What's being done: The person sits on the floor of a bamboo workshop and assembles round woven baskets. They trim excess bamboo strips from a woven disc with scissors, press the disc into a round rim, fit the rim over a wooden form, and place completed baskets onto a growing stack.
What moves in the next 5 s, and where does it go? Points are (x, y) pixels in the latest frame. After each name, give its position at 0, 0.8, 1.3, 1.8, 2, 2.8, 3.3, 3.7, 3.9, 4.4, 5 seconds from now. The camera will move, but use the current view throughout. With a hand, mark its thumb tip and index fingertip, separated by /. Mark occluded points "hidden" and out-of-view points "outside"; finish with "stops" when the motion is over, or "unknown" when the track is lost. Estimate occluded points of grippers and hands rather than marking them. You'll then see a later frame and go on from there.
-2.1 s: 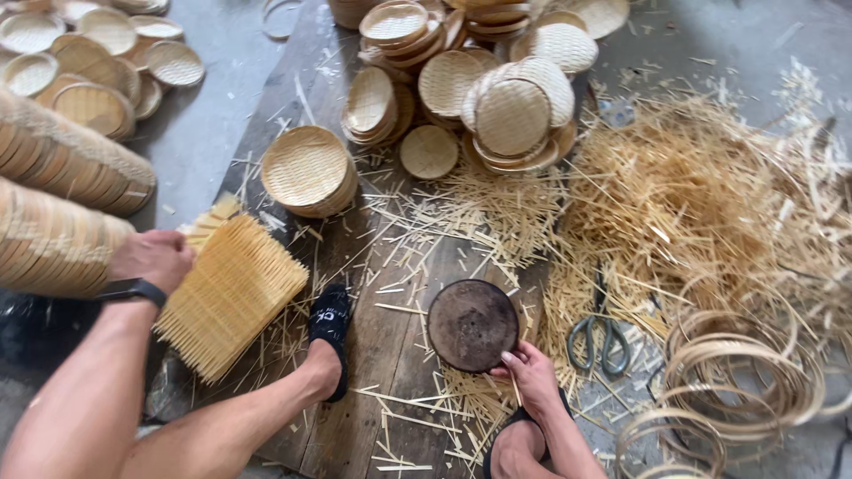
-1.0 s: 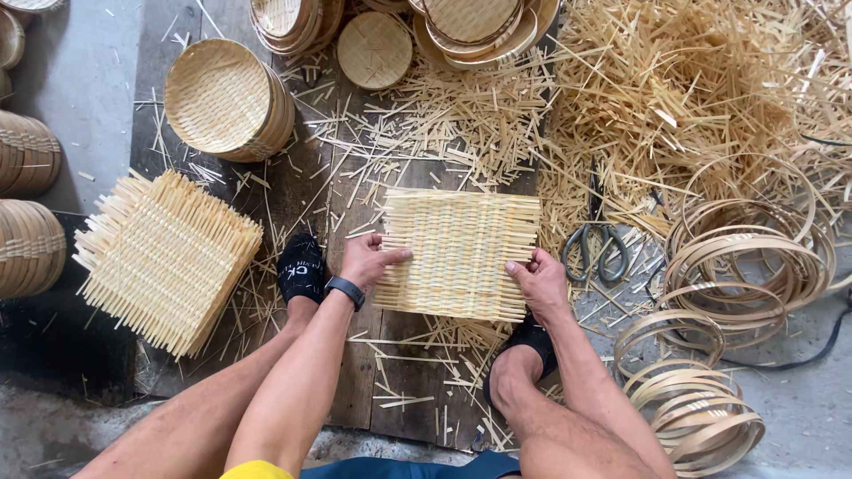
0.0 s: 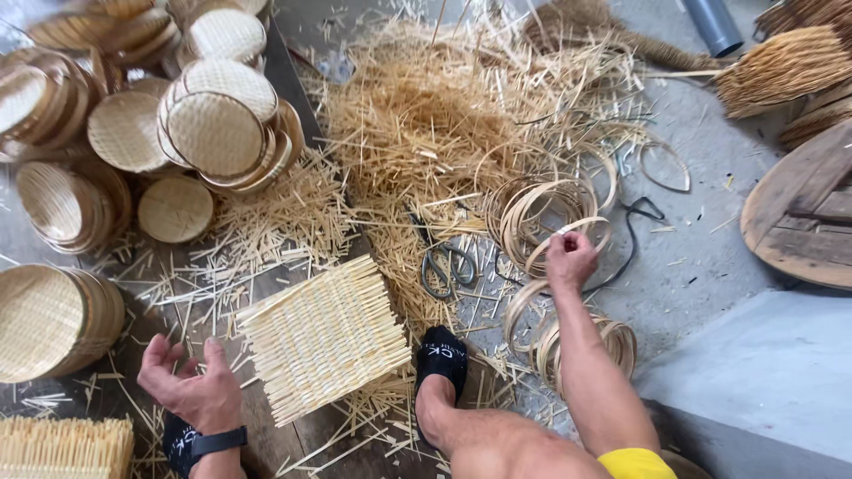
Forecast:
woven bamboo mat: (324, 338) (324, 338) (324, 338) (324, 338) (324, 338) (324, 338) (324, 338) (324, 338) (324, 338) (324, 338) (339, 322)
bamboo rim hoop: (568, 246) (421, 392) (392, 383) (333, 322) (339, 337) (344, 324) (350, 323) (349, 322) (353, 322) (356, 323) (362, 330)
left hand: (213, 339)/(165, 342) (309, 301)/(334, 325) (258, 293)/(299, 338) (245, 297)/(257, 309) (261, 290)/(259, 316) (296, 334)/(288, 331) (303, 336)/(294, 335) (303, 334)/(295, 333) (306, 336)/(298, 335) (307, 337)/(301, 336) (339, 290)/(339, 286)
right hand: (555, 234)/(558, 235) (353, 328)/(359, 315) (312, 336)/(318, 333) (380, 244)/(367, 267) (365, 266)/(370, 290) (384, 296)/(385, 287) (391, 294)/(391, 286) (390, 294)/(391, 287) (392, 295)/(393, 286) (392, 296)/(394, 286) (366, 375)/(329, 330)

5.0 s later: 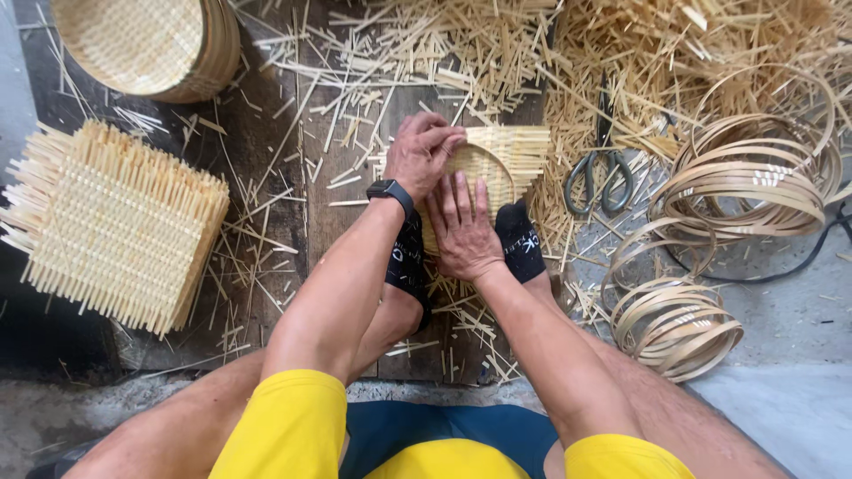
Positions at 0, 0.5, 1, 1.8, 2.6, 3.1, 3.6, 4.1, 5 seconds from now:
round dark wooden form: hidden hidden hidden (442, 173) (440, 181) (445, 170) (464, 180) (462, 187) (459, 188)
woven bamboo mat: (469, 190) (457, 199) (452, 196) (464, 190) (461, 186) (467, 176) (481, 184) (479, 189) (473, 189)
bamboo rim hoop: (462, 197) (456, 203) (447, 192) hidden hidden hidden (466, 180) (464, 186) (460, 189)
large metal scissors: (600, 160) (600, 160) (600, 160) (570, 150) (659, 88) (575, 205) (527, 179) (524, 170) (521, 171)
left hand: (459, 142)/(459, 135) (455, 139)/(453, 138) (454, 136)/(444, 130) (464, 203)/(431, 149) (465, 213)/(445, 153) (472, 206)/(467, 149) (491, 213)/(459, 148) (475, 220)/(480, 157) (471, 220)/(480, 154)
right hand: (441, 239)/(431, 181) (467, 142)/(465, 131) (524, 108)/(512, 112) (557, 186)/(589, 165) (652, 98)/(686, 104) (557, 209)/(577, 230) (537, 204)/(570, 185) (556, 184)/(570, 177) (542, 190)/(566, 176)

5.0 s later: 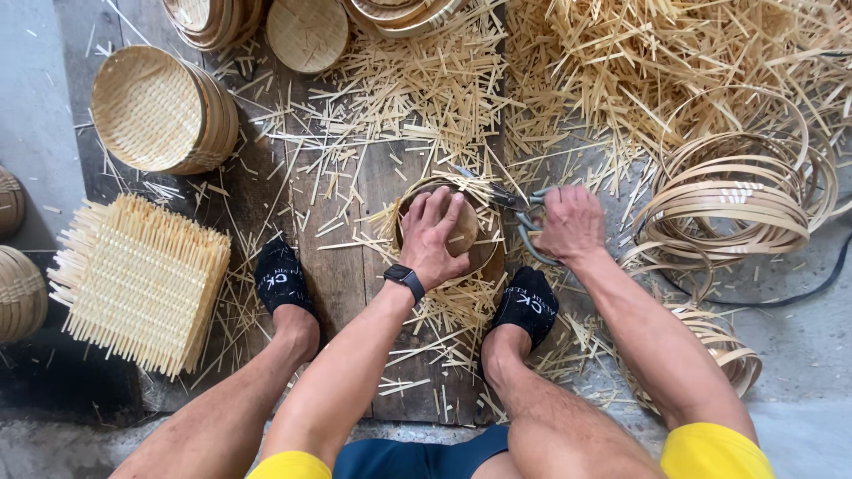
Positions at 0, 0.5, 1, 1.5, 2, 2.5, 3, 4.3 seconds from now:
large metal scissors: (516, 205) (523, 209) (527, 208) (518, 204) (514, 207) (517, 219) (529, 217) (592, 170)
left hand: (462, 256)/(461, 194) (459, 262)/(462, 200) (474, 250)/(436, 189) (461, 265)/(471, 204) (476, 257)/(461, 193) (480, 251)/(460, 197) (464, 270)/(476, 213) (477, 260)/(456, 204)
right hand: (537, 222)/(558, 207) (546, 212)/(563, 208) (546, 223)/(565, 205) (529, 220)/(556, 202) (548, 219)/(553, 200) (538, 228)/(554, 217) (553, 212)/(564, 210) (568, 201)/(608, 195)

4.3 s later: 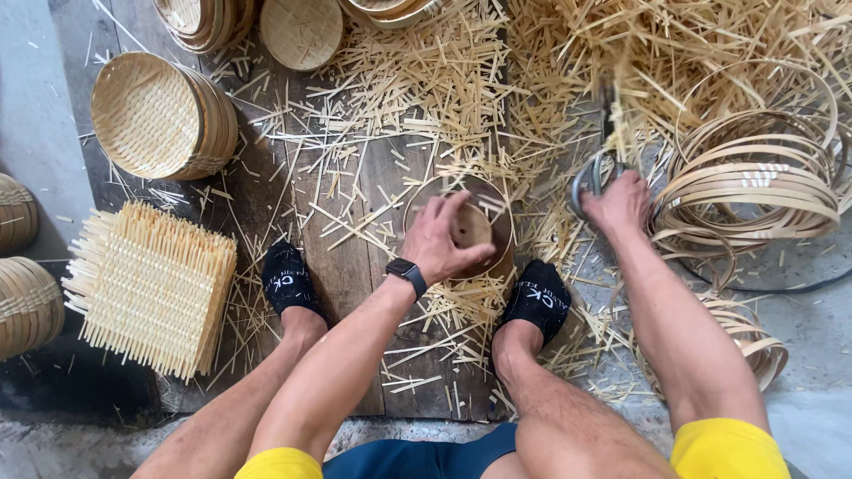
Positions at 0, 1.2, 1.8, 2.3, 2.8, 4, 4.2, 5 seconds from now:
round dark wooden form: (459, 226) (468, 232) (454, 219) (440, 224) (479, 214) (499, 233) (480, 206) (513, 211)
woven bamboo mat: hidden hidden hidden hidden (473, 204) (395, 159) (384, 159) (181, 98)
bamboo rim hoop: (459, 226) (468, 231) (455, 220) (442, 224) (475, 208) (395, 159) (384, 159) (181, 98)
left hand: (486, 254)/(463, 197) (425, 220)/(418, 211) (425, 248)/(427, 247) (406, 231)/(404, 218) (451, 210)/(452, 187) (426, 214)/(428, 194) (409, 216)/(411, 199) (228, 156)/(235, 135)
right hand: (579, 189)/(622, 182) (507, 245)/(509, 247) (486, 246)/(483, 251) (483, 236)/(499, 221) (470, 231)/(492, 211) (546, 263)/(513, 233) (502, 240)/(494, 222) (538, 242)/(534, 241)

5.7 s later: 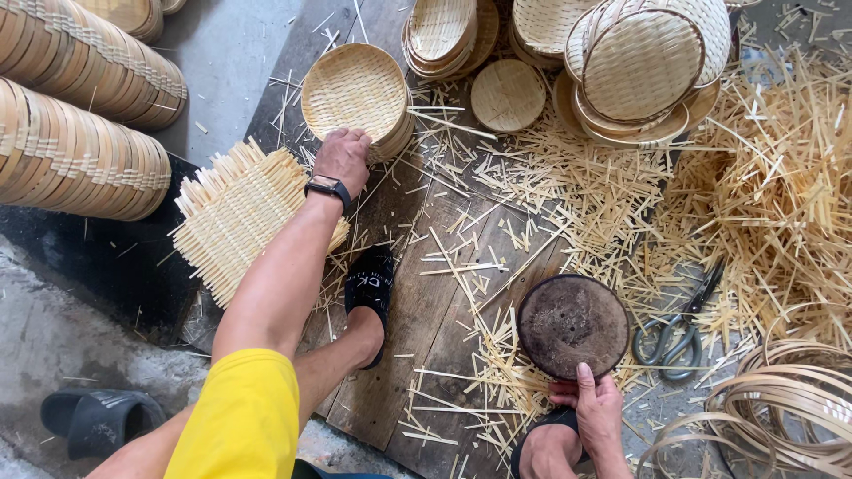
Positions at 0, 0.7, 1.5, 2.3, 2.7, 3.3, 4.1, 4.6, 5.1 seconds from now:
round dark wooden form: (572, 327) (570, 330) (565, 327) (563, 320) (540, 297) (529, 288) hidden hidden hidden
woven bamboo mat: (253, 224) (253, 224) (253, 224) (253, 224) (262, 223) (414, 269) (535, 299) (540, 301) (548, 309)
loose bamboo strip: (453, 125) (453, 85) hidden hidden hidden hidden hidden hidden hidden
left hand: (359, 152)/(369, 132) (483, 119)/(495, 112) (366, 140)/(381, 117) (362, 148)/(345, 102) (308, 258)/(285, 243) (395, 234)/(390, 246) (466, 274)/(460, 260) (447, 265)/(428, 230) (420, 222)/(385, 190)
right hand: (584, 365)/(572, 368) (579, 368)/(566, 373) (573, 366)/(561, 374) (570, 356)/(557, 364) (545, 338)/(538, 340) (604, 336)/(579, 324) (562, 327)/(570, 315) (641, 385)/(662, 391) (697, 430)/(691, 428)

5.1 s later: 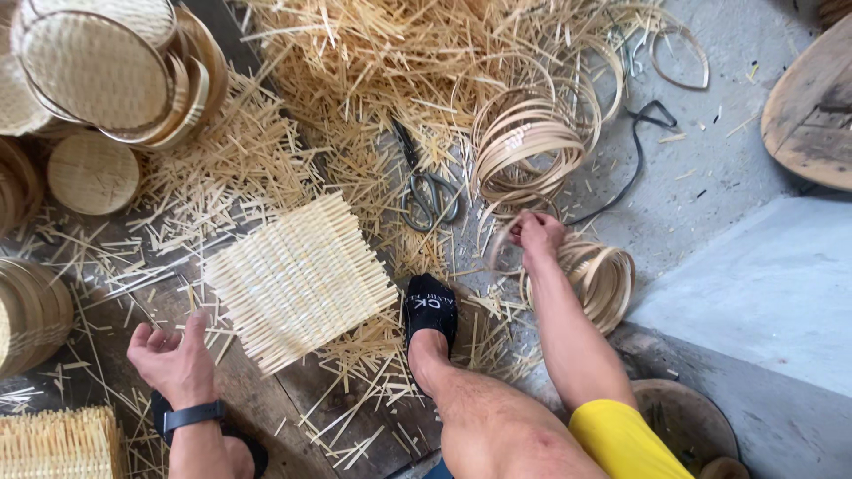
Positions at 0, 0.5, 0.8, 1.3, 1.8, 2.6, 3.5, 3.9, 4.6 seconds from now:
bamboo rim hoop: (522, 246) (529, 203) (391, 281) (394, 349) (383, 378) (289, 247) (322, 254) (334, 257) (333, 255)
left hand: (200, 314)/(144, 325) (354, 259)/(331, 217) (312, 267)/(335, 256) (270, 298)/(305, 297) (231, 266)/(291, 324) (175, 266)/(213, 257) (242, 269)/(250, 264) (287, 278)/(280, 275) (285, 277)/(275, 276)
right hand: (524, 209)/(523, 211) (609, 200)/(586, 219) (433, 260)/(421, 206) (314, 299)/(307, 282) (296, 338)/(294, 327) (357, 177)/(338, 210) (364, 220)/(366, 211) (376, 231)/(373, 218) (376, 229)/(375, 217)

